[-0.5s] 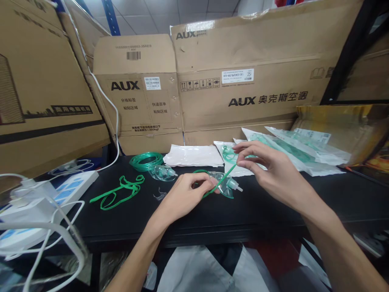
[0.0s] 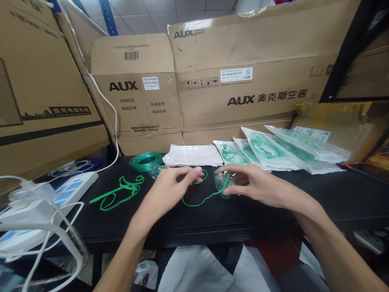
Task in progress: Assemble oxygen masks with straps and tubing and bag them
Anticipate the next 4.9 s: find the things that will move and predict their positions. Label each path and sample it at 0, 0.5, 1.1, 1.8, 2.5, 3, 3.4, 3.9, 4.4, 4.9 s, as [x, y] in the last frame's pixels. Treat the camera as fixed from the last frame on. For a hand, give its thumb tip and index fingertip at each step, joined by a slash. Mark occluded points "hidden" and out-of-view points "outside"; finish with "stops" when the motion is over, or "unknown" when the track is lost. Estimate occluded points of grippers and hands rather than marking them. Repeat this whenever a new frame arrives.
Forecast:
clear oxygen mask: [224, 182] [227, 195] [223, 175] [216, 170] [217, 169] [218, 172] [218, 180] [220, 184] [209, 178] [205, 179]
green elastic strap: [202, 201] [206, 211] [204, 200] [196, 204] [198, 198] [199, 184] [198, 167] [198, 171] [202, 166] [185, 166]
left hand: [201, 170]/[203, 181] [201, 187]/[202, 189] [199, 182]/[204, 183] [204, 164]/[204, 162] [206, 166]/[205, 164] [208, 168]/[208, 165] [212, 170]/[213, 164] [216, 172]/[215, 167] [206, 169]/[205, 166] [202, 163]/[198, 169]
right hand: [223, 193]/[215, 175] [234, 199]/[219, 187] [224, 180]/[217, 170] [216, 178]/[215, 165] [216, 176]/[218, 163] [223, 160]/[213, 158] [217, 164]/[215, 168] [218, 168]/[213, 171] [247, 147]/[246, 149] [214, 167]/[216, 147]

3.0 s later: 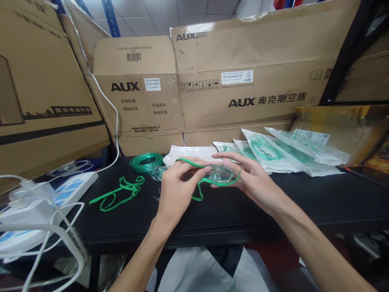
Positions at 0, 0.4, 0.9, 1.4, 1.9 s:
clear oxygen mask: [220, 173] [220, 181] [222, 185] [211, 179] [206, 180]
green elastic strap: [200, 185] [200, 168] [200, 172] [204, 167] [187, 167]
left hand: [209, 169]/[209, 166] [214, 172]/[215, 165] [217, 174]/[216, 168] [207, 170]/[206, 167] [203, 164]/[199, 170]
right hand: [225, 161]/[215, 159] [218, 165]/[216, 169] [219, 169]/[214, 173] [249, 149]/[247, 151] [216, 168]/[217, 148]

